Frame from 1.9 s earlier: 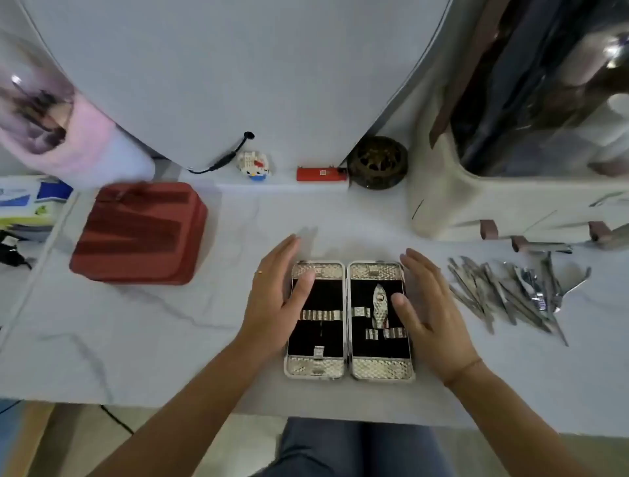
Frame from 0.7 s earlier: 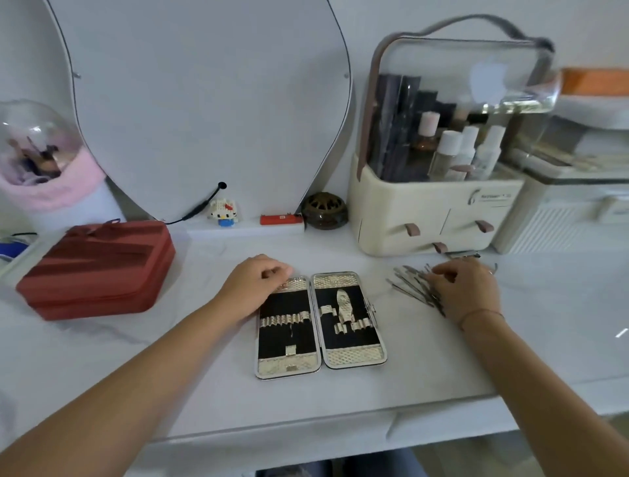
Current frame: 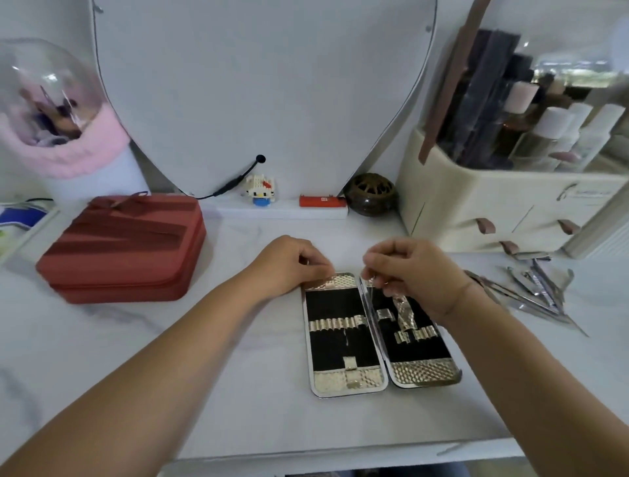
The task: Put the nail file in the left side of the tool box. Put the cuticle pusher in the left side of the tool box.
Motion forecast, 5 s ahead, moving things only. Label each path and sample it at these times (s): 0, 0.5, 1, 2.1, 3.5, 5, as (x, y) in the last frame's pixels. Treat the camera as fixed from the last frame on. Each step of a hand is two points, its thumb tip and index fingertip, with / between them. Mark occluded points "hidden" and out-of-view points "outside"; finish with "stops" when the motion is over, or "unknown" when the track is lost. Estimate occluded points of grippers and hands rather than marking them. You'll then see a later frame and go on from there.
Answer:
pointed flat steel nail file: (371, 290) (339, 299) (340, 293) (339, 292) (341, 315) (342, 317)
left hand: (336, 269)/(337, 268) (336, 271)/(336, 269) (336, 270)/(336, 268) (330, 272)/(331, 269) (322, 273)/(326, 273) (325, 274)/(326, 273)
right hand: (363, 259)/(365, 259) (332, 264)/(339, 265) (342, 263)/(333, 261) (333, 263)/(338, 266) (343, 274)/(329, 273) (488, 276)/(490, 271)

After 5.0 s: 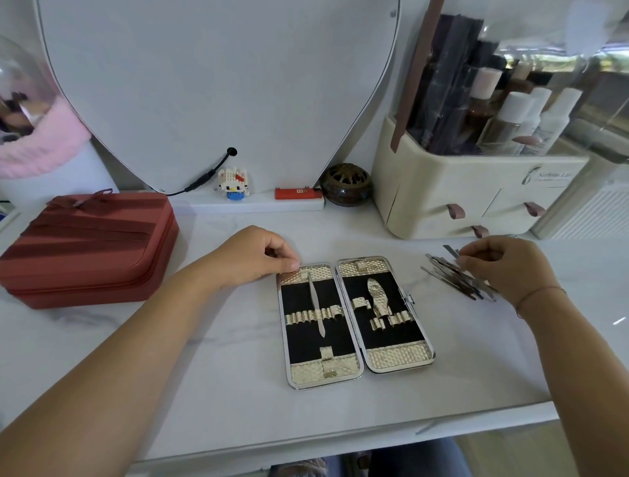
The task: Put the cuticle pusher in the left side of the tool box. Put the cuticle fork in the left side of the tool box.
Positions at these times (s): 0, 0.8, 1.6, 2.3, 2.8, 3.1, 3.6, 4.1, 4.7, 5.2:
slim steel cuticle pusher: (462, 259) (334, 266) (307, 283) (309, 299) (308, 309) stops
slim steel tool with angled tip: hidden hidden hidden hidden hidden hidden hidden (464, 271) (445, 249) (305, 281)
right hand: (459, 259)/(461, 255) (333, 238)/(318, 250) (308, 244)/(294, 252) (307, 261)/(310, 264) (317, 267)/(300, 272) (341, 258)/(322, 244) (443, 260)/(456, 270) (446, 259)/(448, 261) (440, 241)/(439, 230) (301, 266)/(302, 257)

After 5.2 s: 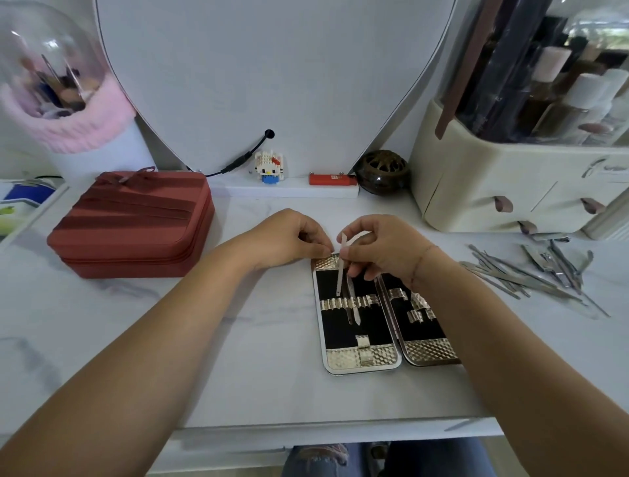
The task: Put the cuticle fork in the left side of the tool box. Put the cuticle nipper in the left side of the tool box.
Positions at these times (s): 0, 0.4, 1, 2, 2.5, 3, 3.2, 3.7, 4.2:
slim steel tool with angled tip: (341, 268) (337, 274) (337, 285) (341, 302) stops
left hand: (332, 252)/(334, 250) (330, 251)/(332, 251) (335, 253)/(335, 251) (322, 255)/(327, 251) (327, 255)/(335, 247) (326, 261)/(344, 264) (324, 259)/(346, 259) (323, 261)/(350, 261) (339, 254)/(342, 252)
right hand: (338, 253)/(339, 243) (342, 248)/(335, 250) (328, 256)/(333, 249) (331, 287)/(331, 255) (472, 269)/(479, 257) (481, 274)/(479, 271) (481, 273)/(482, 271) (482, 273)/(477, 270) (485, 266)/(482, 265)

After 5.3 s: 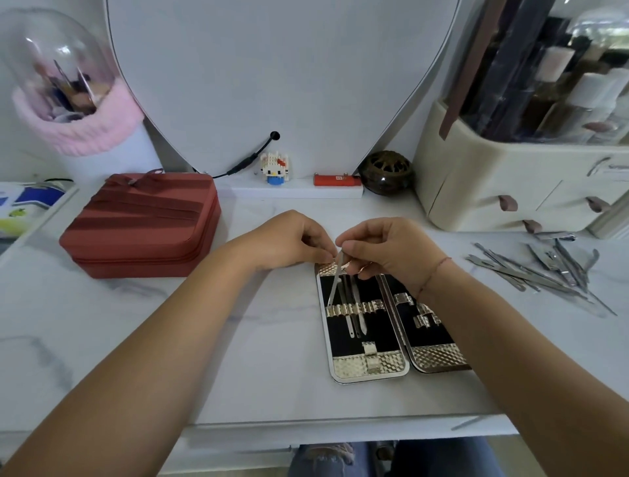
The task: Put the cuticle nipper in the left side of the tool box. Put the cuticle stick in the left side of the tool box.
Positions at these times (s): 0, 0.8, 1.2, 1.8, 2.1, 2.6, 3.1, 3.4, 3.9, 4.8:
thin steel manicure pick: (335, 280) (328, 284) (328, 290) (328, 302) (328, 303) (330, 312) stops
long flat forked steel file: hidden hidden hidden hidden hidden hidden hidden (510, 267) (440, 256) (379, 305)
left hand: (333, 258)/(337, 256) (326, 258)/(327, 255) (322, 261)/(327, 256) (317, 264)/(327, 260) (321, 263)/(328, 261) (321, 264)/(328, 261) (334, 263)/(330, 261) stops
right hand: (341, 247)/(337, 244) (329, 251)/(326, 252) (341, 255)/(324, 257) (340, 267)/(317, 270) (340, 268)/(316, 268) (339, 271)/(318, 274) (487, 263)/(488, 256) (493, 269)/(498, 268) (436, 230)/(432, 204) (361, 251)/(356, 249)

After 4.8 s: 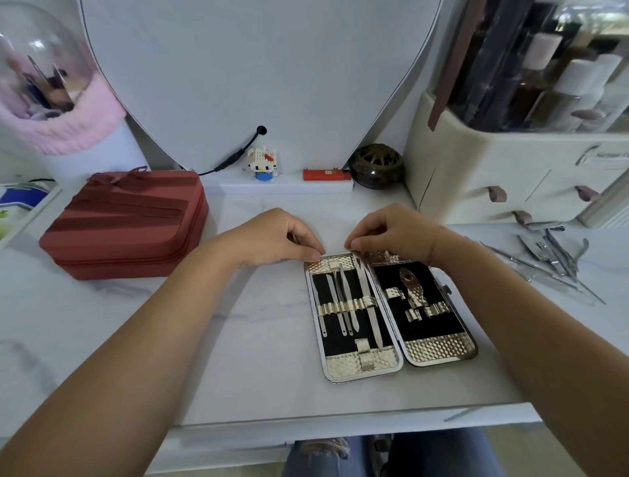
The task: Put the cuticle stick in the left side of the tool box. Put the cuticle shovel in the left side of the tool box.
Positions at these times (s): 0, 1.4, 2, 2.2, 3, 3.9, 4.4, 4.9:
long flat forked steel file: (368, 300) (375, 319) stops
spear-tipped steel cuticle shovel: hidden (494, 257) (459, 243) (376, 252) (320, 273) (324, 278) (328, 290) (328, 299)
right hand: (350, 246)/(346, 244) (478, 250)/(487, 253) (446, 237)/(449, 231) (367, 243)/(363, 219) (313, 252)/(313, 237) (316, 252)/(317, 244) (325, 256)/(315, 251) (330, 264)/(311, 257)

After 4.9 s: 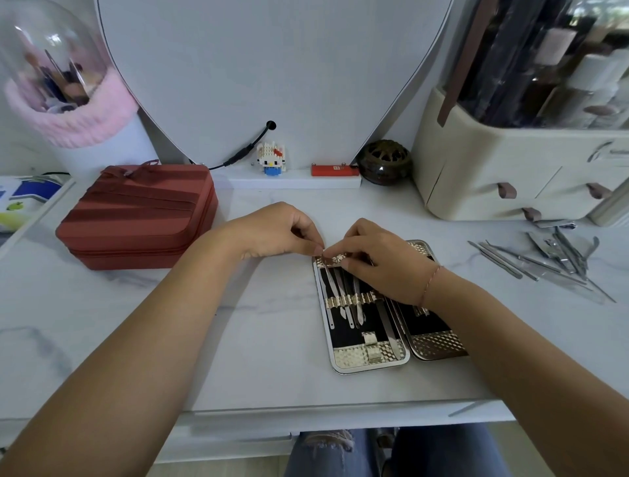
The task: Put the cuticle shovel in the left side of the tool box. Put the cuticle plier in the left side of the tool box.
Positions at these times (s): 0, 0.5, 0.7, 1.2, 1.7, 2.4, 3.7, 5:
narrow steel cuticle tool: (494, 260) (494, 260) (496, 260) (500, 260) (504, 260) (501, 242) (328, 276) (331, 288)
right hand: (338, 258)/(319, 251) (345, 258)/(325, 259) (350, 262)/(330, 255) (491, 258)/(499, 254) (490, 257)/(499, 261) (498, 240)/(501, 248) (326, 255)/(321, 245) (353, 257)/(319, 257)

